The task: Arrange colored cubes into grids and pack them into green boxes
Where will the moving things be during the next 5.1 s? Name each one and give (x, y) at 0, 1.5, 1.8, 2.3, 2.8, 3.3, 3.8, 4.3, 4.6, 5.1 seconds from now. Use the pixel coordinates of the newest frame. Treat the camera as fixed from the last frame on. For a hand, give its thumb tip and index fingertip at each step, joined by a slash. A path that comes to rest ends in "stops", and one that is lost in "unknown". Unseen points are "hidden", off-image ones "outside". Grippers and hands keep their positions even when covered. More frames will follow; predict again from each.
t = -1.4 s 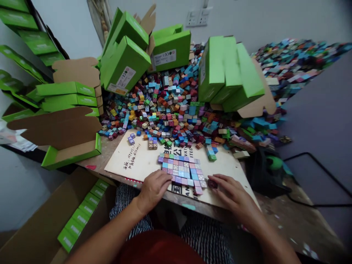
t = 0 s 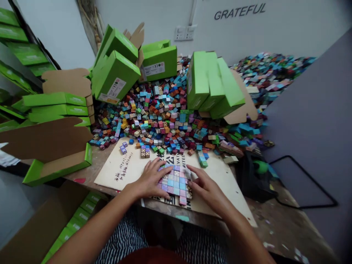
grid of colored cubes: (174, 182) (168, 180) (168, 180) (168, 178) (168, 180) (171, 179) (167, 180) (171, 178) stops
left hand: (166, 200)/(172, 168) (146, 181)/(145, 180) (143, 180)/(145, 178) (142, 187)/(144, 181) (145, 183)/(147, 175) (158, 167)/(161, 159) (162, 198)/(164, 164) (170, 197)/(178, 182) (177, 202)/(182, 178) (178, 199)/(183, 178)
right hand: (190, 179)/(186, 165) (186, 161)/(184, 155) (186, 159)/(185, 157) (149, 183)/(148, 177) (197, 190)/(196, 183) (180, 197)/(186, 174) (177, 171)/(173, 160) (177, 205)/(172, 201) (187, 206)/(182, 201) (191, 203)/(189, 195)

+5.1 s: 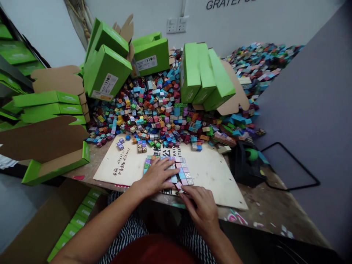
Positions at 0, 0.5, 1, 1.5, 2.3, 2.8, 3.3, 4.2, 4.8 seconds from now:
grid of colored cubes: (169, 171) (166, 171) (165, 168) (158, 172) stops
small pink cube: (179, 186) (180, 188) (200, 182) (198, 170) hidden hidden (193, 177) (186, 150) hidden
small block of blue and purple cubes: (196, 147) (196, 147) (196, 147) (195, 146) (184, 169) stops
left hand: (176, 190)/(180, 170) (175, 190)/(179, 169) (183, 194)/(186, 166) (183, 198)/(185, 169) (180, 195)/(180, 167) stops
right hand: (188, 192)/(185, 185) (188, 187)/(186, 180) (199, 183)/(198, 177) (194, 145)/(193, 138) (182, 172)/(179, 160) (186, 174)/(184, 162) (196, 175)/(196, 171) (186, 152)/(187, 150) (184, 192)/(182, 188)

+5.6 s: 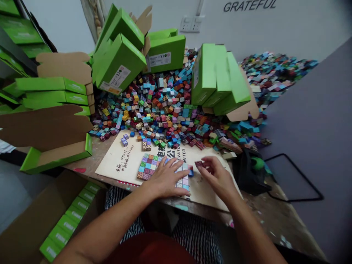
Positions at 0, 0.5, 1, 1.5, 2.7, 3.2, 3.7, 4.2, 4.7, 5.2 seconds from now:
grid of colored cubes: (163, 172) (163, 173) (163, 172) (162, 173) (161, 167) (151, 165) (148, 165) (154, 166) (146, 164) (145, 162)
open green box with brown lid: (54, 145) (54, 145) (54, 145) (54, 145) (54, 145) (58, 148) (123, 107) (233, 172) (229, 169) (229, 169)
left hand: (189, 195)/(189, 171) (189, 195)/(189, 171) (189, 195)/(189, 171) (189, 195)/(189, 171) (183, 187)/(188, 171) (44, 123)/(41, 110) (55, 62)/(49, 48) (237, 128)/(243, 116) (114, 159)/(116, 151) (163, 182)/(169, 150)
right hand: (196, 165)/(197, 160) (190, 170)/(189, 171) (182, 147)/(179, 143) (179, 149)/(178, 147) unknown

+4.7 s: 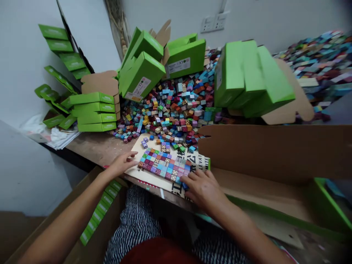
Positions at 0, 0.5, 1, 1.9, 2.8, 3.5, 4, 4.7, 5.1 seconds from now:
grid of colored cubes: (165, 167) (165, 166) (159, 163) (149, 163) (152, 165) (152, 166) (152, 164) (251, 189) (227, 170)
open green box with brown lid: (269, 187) (269, 187) (269, 187) (252, 186) (252, 182) stops
left hand: (136, 160)/(137, 153) (183, 188)/(189, 156) (180, 189)/(186, 158) (131, 168)/(133, 154) (134, 172)/(145, 150) (134, 174)/(148, 151) (135, 170)/(151, 151) (218, 193)/(238, 164) (211, 181)/(220, 169)
right hand: (189, 188)/(183, 182) (187, 186)/(181, 162) (189, 178)/(187, 162) (211, 195)/(203, 193) (168, 185)/(162, 153) (169, 185)/(159, 157) (168, 185)/(161, 158) (291, 223)/(262, 182) (247, 188)/(238, 171)

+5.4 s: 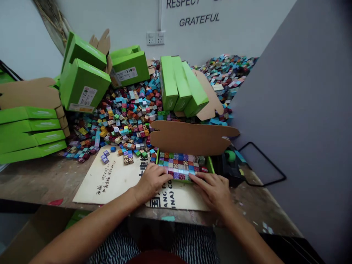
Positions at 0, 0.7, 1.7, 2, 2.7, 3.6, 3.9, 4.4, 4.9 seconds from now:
grid of colored cubes: (180, 167) (176, 174) (171, 182) (169, 184) (171, 186) (178, 186) (174, 184) (171, 188) (170, 188)
open green box with brown lid: (187, 155) (185, 162) (182, 168) (181, 169) (181, 166) (182, 168) stops
left hand: (166, 180)/(172, 180) (171, 185)/(171, 182) (171, 208)/(174, 199) (169, 201)/(166, 185) (171, 187)/(164, 173) (174, 191)/(168, 179) (182, 206)/(185, 201) (170, 205)/(174, 206) (170, 206)/(173, 205)
right hand: (197, 184)/(189, 176) (186, 186)/(184, 187) (172, 182)/(169, 169) (176, 182)/(171, 173) (177, 174)/(172, 166) (195, 170)/(187, 164) (190, 178)/(183, 177) (197, 178)/(192, 171) (196, 176)/(195, 173)

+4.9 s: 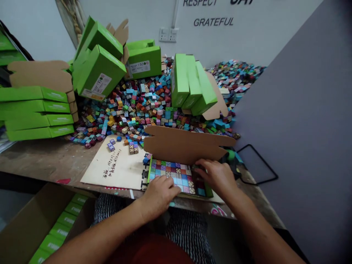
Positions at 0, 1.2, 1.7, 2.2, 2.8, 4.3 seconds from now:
left hand: (173, 192)/(176, 192) (175, 191)/(177, 191) (198, 203)/(201, 191) (196, 195)/(202, 192) stops
right hand: (198, 169)/(198, 166) (204, 185)/(192, 176) (200, 170)/(194, 167) (203, 169)/(197, 166) (203, 171)/(197, 170) (201, 170)/(197, 170)

